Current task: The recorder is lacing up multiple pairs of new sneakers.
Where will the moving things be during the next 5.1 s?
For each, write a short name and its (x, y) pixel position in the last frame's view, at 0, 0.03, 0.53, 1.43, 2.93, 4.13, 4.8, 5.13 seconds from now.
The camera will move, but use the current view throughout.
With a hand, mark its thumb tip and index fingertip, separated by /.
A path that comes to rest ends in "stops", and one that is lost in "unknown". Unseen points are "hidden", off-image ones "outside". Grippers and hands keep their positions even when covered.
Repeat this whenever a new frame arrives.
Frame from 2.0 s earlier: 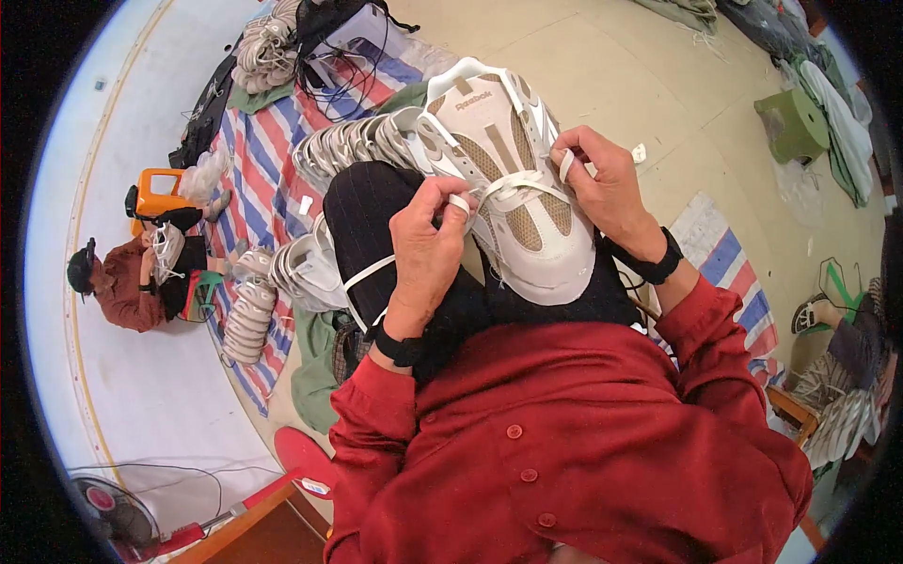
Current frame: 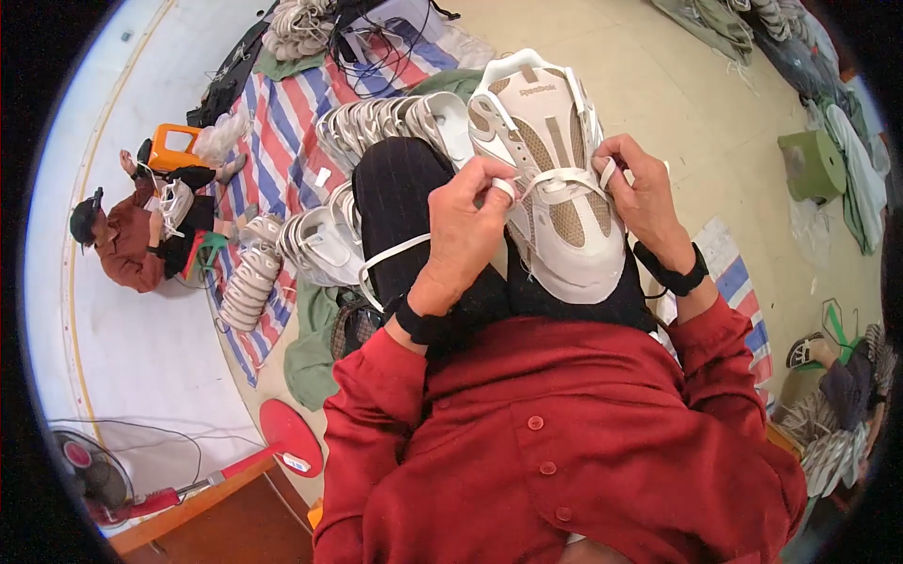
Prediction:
white and tan Reebok sneaker upper: (555, 176) (554, 176) (557, 177) (547, 179) (539, 182) stops
flat white shoelace: (559, 179) (559, 179) (563, 179) (564, 174) (547, 180) (549, 192) (551, 198) (546, 205)
left hand: (503, 181)/(510, 176) (506, 183)/(513, 177) (525, 186)/(531, 174) (527, 177)/(516, 174) (517, 184)/(506, 178) (522, 192)/(516, 179) (523, 190)/(523, 184) (518, 202)/(521, 193)
right hand: (607, 163)/(603, 156) (607, 163)/(604, 156) (610, 164)/(605, 157) (606, 152)/(607, 154) (583, 157)/(583, 155) (581, 157)/(576, 154) (610, 173)/(599, 166) (592, 170)/(591, 170)

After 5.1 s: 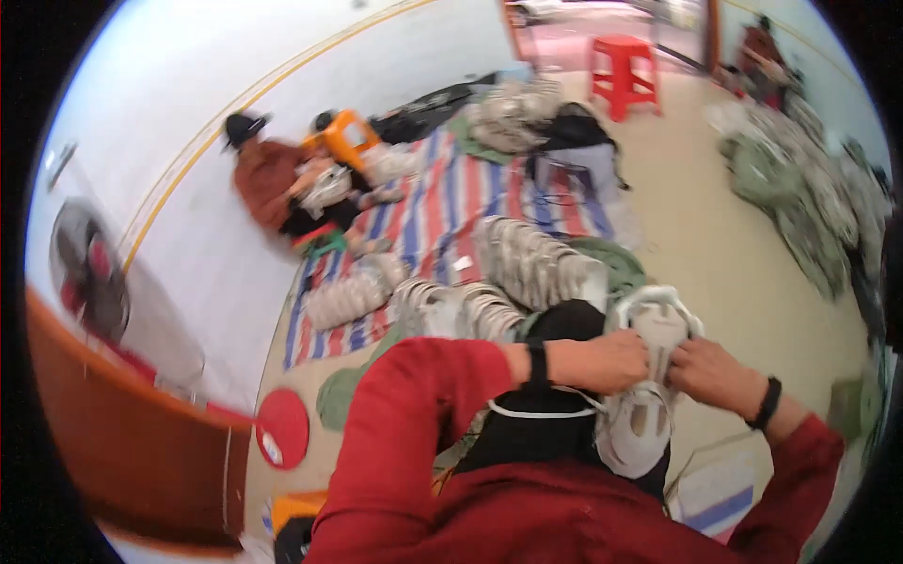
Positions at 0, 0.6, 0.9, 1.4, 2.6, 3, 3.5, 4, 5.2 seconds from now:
white and tan Reebok sneaker upper: (645, 381) (645, 383) (644, 382) (644, 378) (646, 382) (642, 400) (653, 407) (646, 386) (652, 381)
flat white shoelace: (639, 393) (638, 385) (639, 379) (638, 369) (627, 387) (626, 406) (645, 416) (679, 401) (656, 378)
left hand: (622, 384)/(627, 378) (629, 371)/(619, 365) (628, 366)/(619, 357) (626, 355)/(622, 348) (641, 475)/(650, 468) (651, 555)/(663, 547) outside (774, 375)/(789, 347) (547, 349)/(543, 346)
right hand: (680, 382)/(679, 382) (664, 376)/(665, 372) (661, 368)/(664, 362) (655, 358)/(656, 356) (640, 356)/(642, 368) (609, 362)/(616, 358) (565, 347)/(567, 345) (680, 411)/(680, 398) (751, 382)/(738, 380)

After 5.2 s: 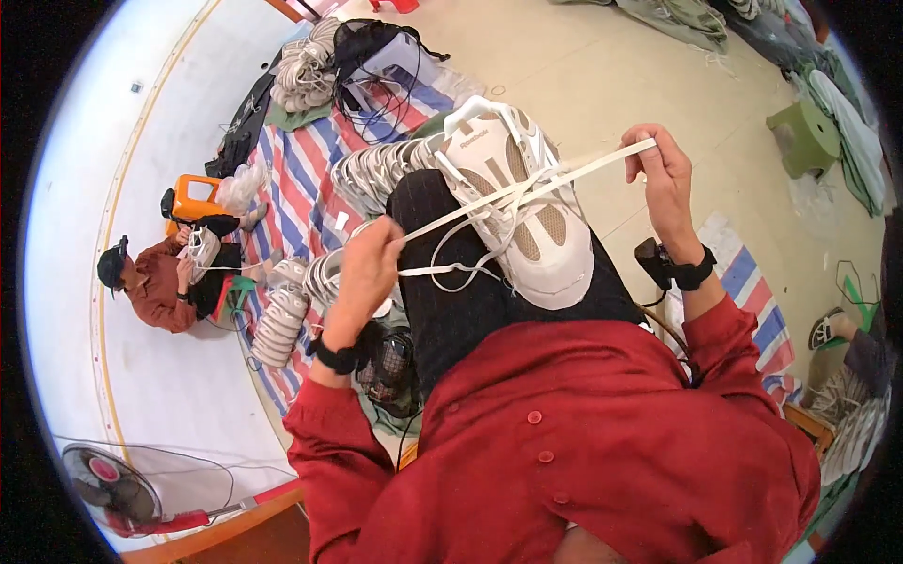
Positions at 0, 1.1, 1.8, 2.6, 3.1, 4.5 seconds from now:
left hand: (399, 242)/(394, 242) (243, 336)/(240, 337) (506, 227)/(496, 213) (475, 216)/(479, 210) (476, 247)/(478, 232) (491, 225)/(494, 195)
right hand: (639, 136)/(623, 144) (542, 193)/(545, 187) (529, 186)/(527, 177) (550, 165)/(550, 161) (700, 110)/(700, 104) (638, 31)/(638, 23)

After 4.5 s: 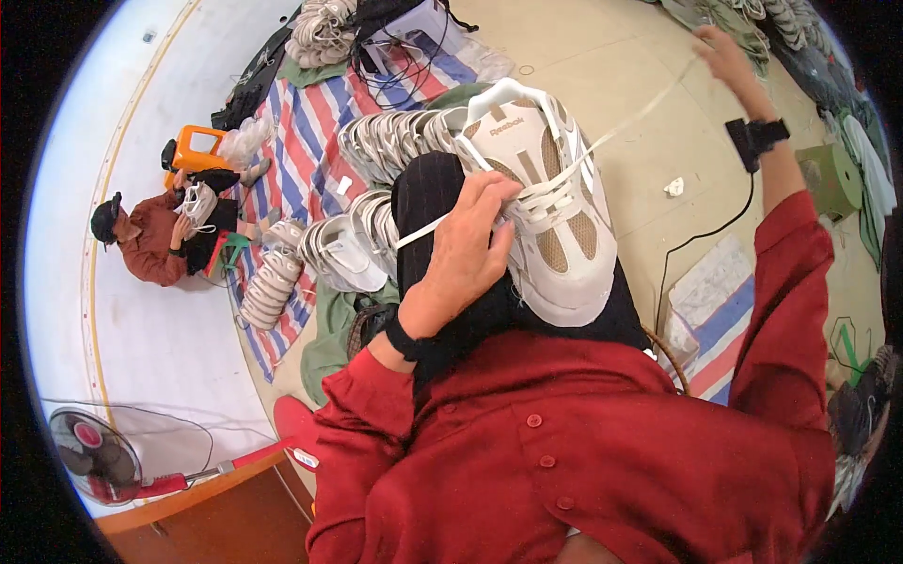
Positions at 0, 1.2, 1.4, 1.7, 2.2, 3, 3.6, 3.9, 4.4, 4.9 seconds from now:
flat white shoelace: (546, 195) (537, 213) (537, 213) (535, 207) (527, 204) (537, 199) (546, 198) (542, 195) (546, 188) (545, 186)
left hand: (506, 226)/(515, 194) (486, 152)/(476, 123) (476, 168)/(464, 131) (477, 238)/(477, 202) (405, 236)/(408, 224) (339, 277)/(336, 277) (320, 297)/(318, 291) (288, 321)/(286, 319) (280, 345)/(282, 342) (278, 364)/(279, 362)
right hand: (691, 39)/(691, 30) (566, 115)/(544, 115) (569, 112)/(547, 108) (575, 128)/(567, 109) (571, 200)/(568, 187) (660, 164)/(653, 159) (740, 208)/(737, 202) (778, 246)/(778, 241) (805, 310)/(806, 299) (812, 330)/(814, 322)

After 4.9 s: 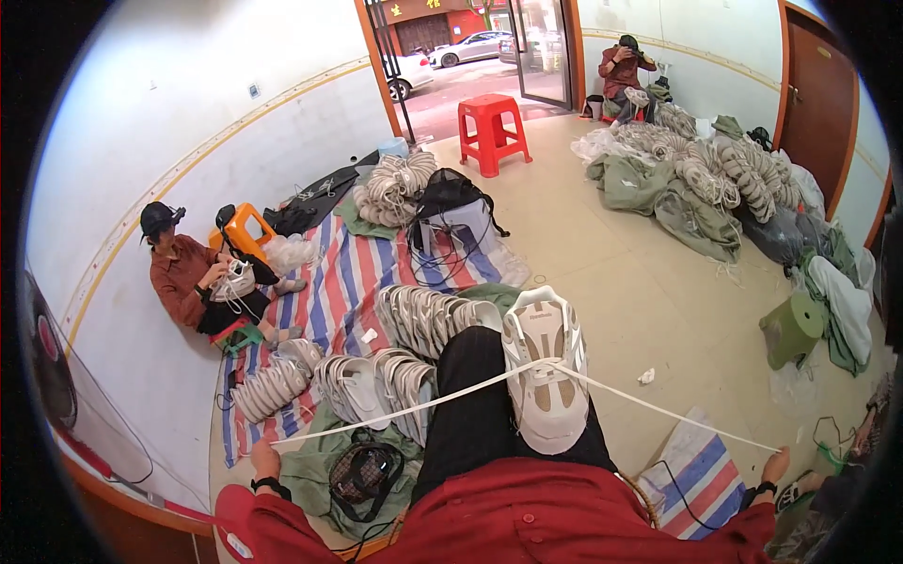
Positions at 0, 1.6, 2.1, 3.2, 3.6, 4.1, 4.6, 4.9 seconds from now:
left hand: (267, 445)/(268, 445) (510, 355)/(512, 351) (512, 358)/(515, 351) (521, 356)/(527, 349) (513, 360)/(515, 353) (515, 362)/(520, 357) (512, 343)/(520, 329) (525, 356)/(529, 342)
right hand: (779, 456)/(781, 448) (581, 351)/(578, 348) (583, 351)/(579, 345) (576, 351)/(577, 353) (577, 350)/(579, 350) (578, 355)/(576, 354) (589, 349)/(586, 345) (567, 343)/(563, 335)

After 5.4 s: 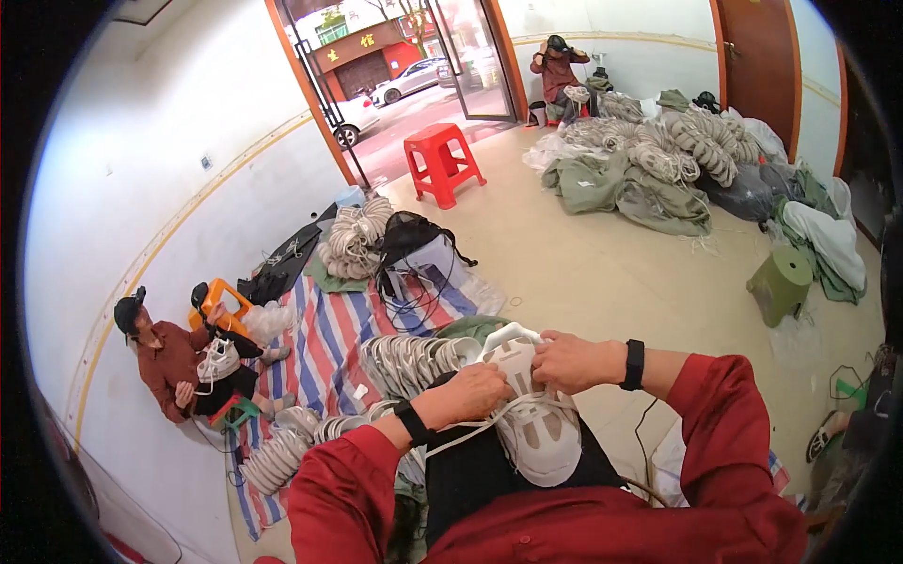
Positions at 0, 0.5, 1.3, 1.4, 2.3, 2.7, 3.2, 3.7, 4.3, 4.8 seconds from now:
white and tan Reebok sneaker upper: (531, 405) (531, 405) (534, 406) (534, 405) (534, 405) (533, 411) (526, 383) (525, 403) stops
left hand: (495, 402)/(501, 400) (493, 404)/(501, 403) (499, 403)/(498, 400) (498, 403)/(498, 400) (505, 395)/(496, 395) (511, 402)/(508, 399) (550, 550)/(568, 536) (578, 559)/(587, 552) (511, 400)/(509, 393) (506, 390)/(504, 388)
right hand: (555, 381)/(549, 383) (548, 384)/(545, 383) (547, 385)/(549, 382) (546, 386)/(549, 383) (538, 386)/(541, 383) (516, 400)/(519, 395) (439, 488)/(439, 478) (559, 410)/(557, 396) (565, 406)/(568, 400) (564, 410)/(568, 403)

